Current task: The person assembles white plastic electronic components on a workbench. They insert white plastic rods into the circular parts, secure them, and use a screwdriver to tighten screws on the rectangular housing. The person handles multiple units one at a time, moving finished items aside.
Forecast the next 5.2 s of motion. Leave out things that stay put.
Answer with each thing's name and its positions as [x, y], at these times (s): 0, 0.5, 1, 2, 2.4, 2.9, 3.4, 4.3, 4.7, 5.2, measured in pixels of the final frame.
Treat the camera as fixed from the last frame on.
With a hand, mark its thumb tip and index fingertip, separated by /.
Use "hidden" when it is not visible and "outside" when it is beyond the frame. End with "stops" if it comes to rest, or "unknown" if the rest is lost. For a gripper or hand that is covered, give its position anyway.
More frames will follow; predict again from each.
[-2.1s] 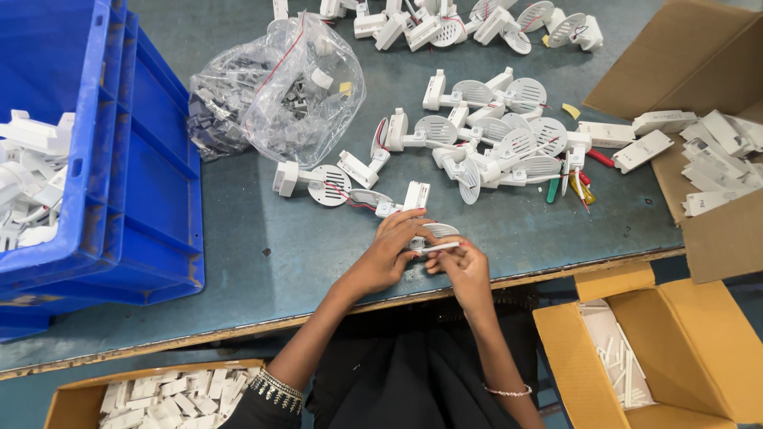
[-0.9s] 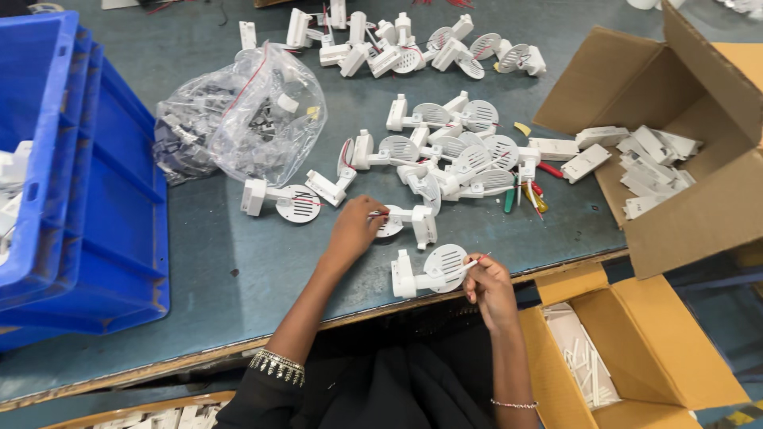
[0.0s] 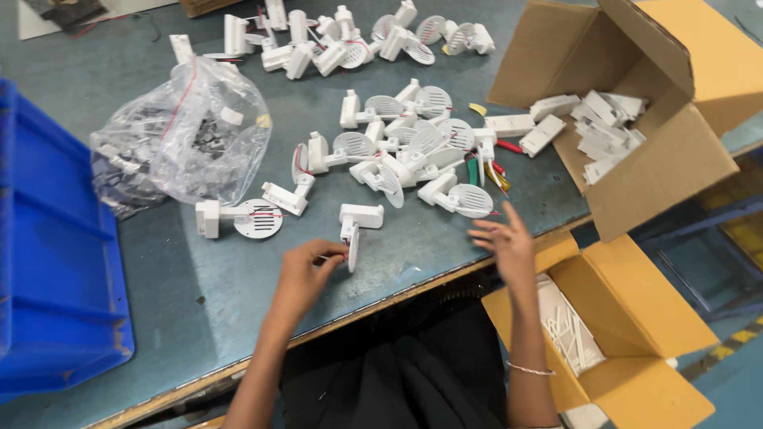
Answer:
white light fixture with round slotted plate: [356, 231] [382, 233] [389, 233] [378, 241] [379, 241] [381, 240] [378, 239] [391, 235] [389, 234] [382, 232]
thin white plastic rod: hidden hidden hidden [479, 242] [478, 242] [477, 235] [467, 246] [434, 248] [420, 246] [400, 238]
left hand: [341, 257]/[344, 247] [405, 269]/[411, 266] [408, 262]/[419, 256] [427, 248]/[430, 246] [431, 254]/[431, 248] [429, 257]/[429, 254] [429, 259]/[430, 246] [398, 228]/[388, 226] [385, 226]/[378, 232] [377, 225]/[374, 232]
right hand: [500, 225]/[502, 208] [542, 307]/[551, 297] [562, 299]/[560, 296] [472, 234]/[474, 237] [470, 234]/[471, 236] [466, 232]/[467, 232] [454, 251]/[451, 243] [423, 250]/[418, 244] [398, 242]/[395, 245] [396, 238]/[392, 230]

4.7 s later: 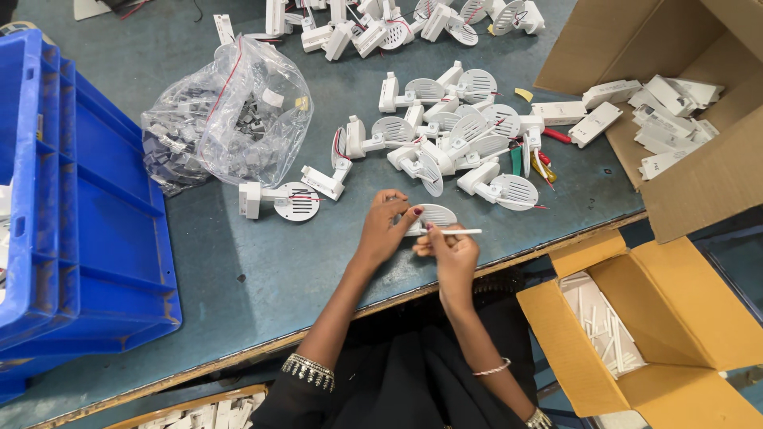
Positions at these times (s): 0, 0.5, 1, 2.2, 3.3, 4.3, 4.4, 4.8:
white light fixture with round slotted plate: [423, 218] [416, 215] [414, 210] [436, 128] stops
white light fixture with round slotted plate: [333, 170] [333, 170] [333, 170] [341, 165] [353, 202] [371, 217] [372, 217] [380, 213]
thin white plastic rod: [453, 232] [434, 222] [427, 214] hidden hidden hidden hidden hidden
thin white plastic rod: hidden hidden hidden hidden [520, 251] [449, 209] stops
left hand: [419, 211]/[411, 216] [411, 209]/[407, 216] [402, 201]/[403, 208] [350, 155]/[334, 136] [372, 213]/[374, 203] [406, 228]/[406, 220] [407, 230]/[407, 221] [400, 227]/[400, 203]
right hand: [431, 227]/[428, 229] [431, 222]/[426, 214] [430, 229]/[430, 217] [587, 343]/[594, 349] [519, 259]/[512, 244] [439, 207]/[435, 209] stops

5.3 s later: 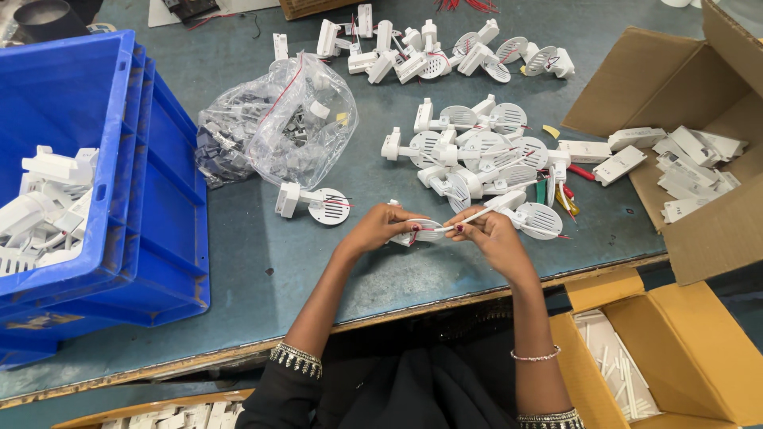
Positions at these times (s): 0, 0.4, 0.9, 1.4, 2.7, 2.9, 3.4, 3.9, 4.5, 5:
thin white plastic rod: [466, 220] [472, 226] [473, 230] [476, 228] [476, 237] [480, 236] [472, 232] [464, 242] [459, 240] [452, 247]
left hand: [418, 229]/[427, 221] [422, 233]/[425, 229] [432, 231]/[425, 232] [430, 230]/[432, 227] [423, 247]/[431, 238] [428, 253]/[428, 246] [427, 243]/[428, 237] [420, 246]/[426, 207] [424, 244]/[417, 203] [416, 246]/[422, 206]
right hand: [460, 224]/[453, 222] [464, 231]/[456, 231] [466, 236]/[460, 236] [462, 233]/[453, 228] [452, 241]/[450, 237] [457, 239]/[453, 236] [446, 235]/[443, 232] [441, 239]/[436, 230] [436, 241]/[432, 234] [430, 243]/[426, 240]

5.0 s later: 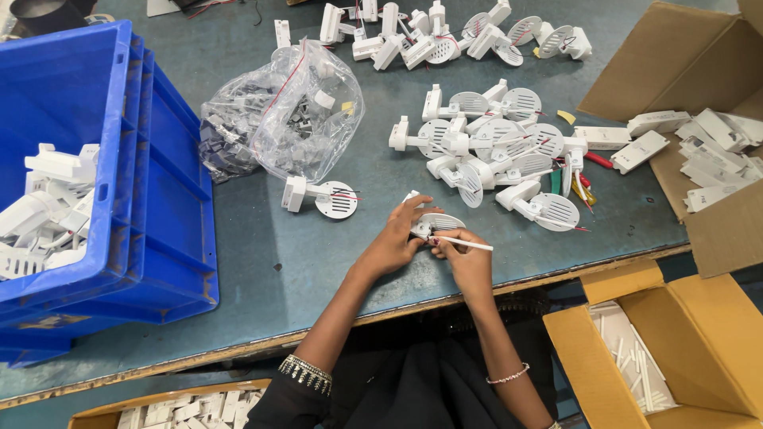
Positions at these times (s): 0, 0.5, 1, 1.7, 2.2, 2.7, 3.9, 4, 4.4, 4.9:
white light fixture with round slotted plate: [429, 220] [432, 216] [428, 215] [427, 212] [427, 214] [425, 213] [424, 208] [415, 195] [405, 146] [400, 160]
white light fixture with round slotted plate: [321, 198] [321, 198] [321, 198] [321, 198] [321, 198] [321, 198] [321, 198] [321, 198] [321, 198] [346, 195]
thin white plastic rod: [461, 242] [452, 225] [454, 224] [453, 225] [449, 224] [446, 223] [438, 217] [430, 203] [423, 185] [413, 163]
left hand: [424, 241]/[429, 201] [427, 236]/[422, 193] [427, 234]/[417, 192] [425, 234]/[418, 194] [428, 235]/[419, 194] [426, 234]/[418, 196] [424, 225]/[416, 196] [418, 215]/[410, 187] [390, 170]/[392, 134] [342, 202]/[351, 199]
right hand: [438, 238]/[434, 235] [435, 234]/[436, 221] [436, 222]/[438, 222] [436, 227]/[434, 222] [443, 231]/[438, 217] [430, 225]/[433, 223] [439, 228]/[436, 221] [459, 239]/[455, 228] [618, 316]/[617, 311] [616, 359]/[613, 359]

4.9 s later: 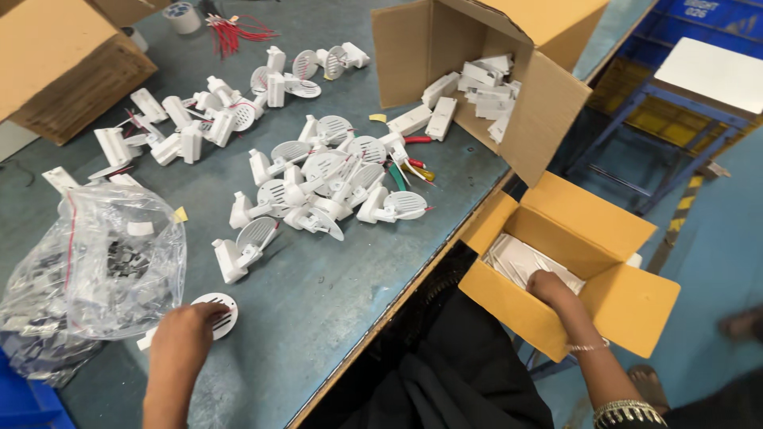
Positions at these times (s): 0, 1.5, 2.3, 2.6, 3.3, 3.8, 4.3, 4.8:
white light fixture with round slotted plate: [200, 319] [333, 307] [340, 299] [341, 299] [335, 298] [322, 289] [286, 328] [276, 328]
thin white plastic rod: hidden [365, 262] [378, 246] [377, 248] [350, 274] [349, 274] [319, 313] [320, 309]
left hand: [215, 317]/[225, 307] [340, 287]/[344, 283] [342, 282]/[343, 281] [342, 283]/[343, 280] [328, 279]/[322, 268] [321, 290]/[315, 281] [265, 326]/[265, 318] [287, 323]/[287, 320]
right hand: [530, 292]/[529, 293] [351, 284]/[348, 281] [357, 263]/[355, 261] [350, 266]/[355, 268] [332, 297]/[328, 292] [329, 298]/[322, 293] [303, 336]/[300, 333] [302, 331]/[297, 326]

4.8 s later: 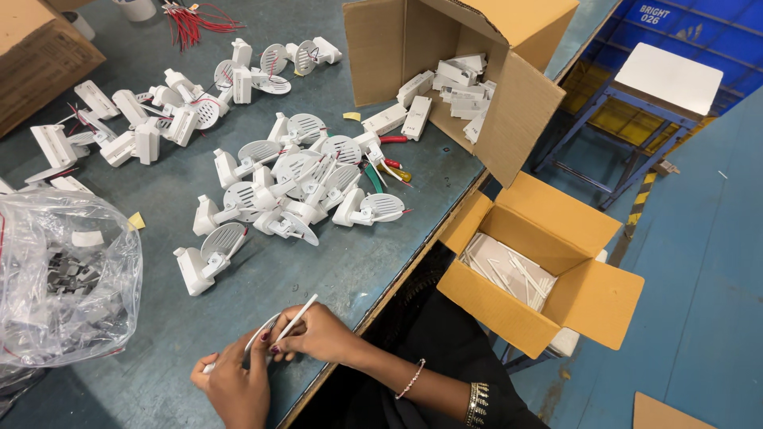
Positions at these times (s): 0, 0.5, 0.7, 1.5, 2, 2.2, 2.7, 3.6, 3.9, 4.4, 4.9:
white light fixture with round slotted plate: [248, 348] [266, 335] [269, 335] stops
thin white plastic rod: [296, 319] [291, 286] [309, 297] [296, 311] [294, 313] [294, 318] [295, 321] [300, 319] [298, 317] [294, 315] [301, 315]
left hand: [260, 338]/[260, 333] [265, 329]/[267, 323] [270, 326]/[273, 320] [270, 328]/[272, 322] [270, 327]/[273, 322] stops
right hand: [276, 345]/[271, 340] [278, 328]/[288, 329] [285, 329]/[290, 322] [292, 328]/[286, 319] [282, 328]/[291, 326] [290, 332]/[286, 326] [285, 332]/[290, 329] [298, 326]/[288, 322] [293, 325]/[289, 324] [288, 326]/[288, 326] [296, 323]/[290, 322]

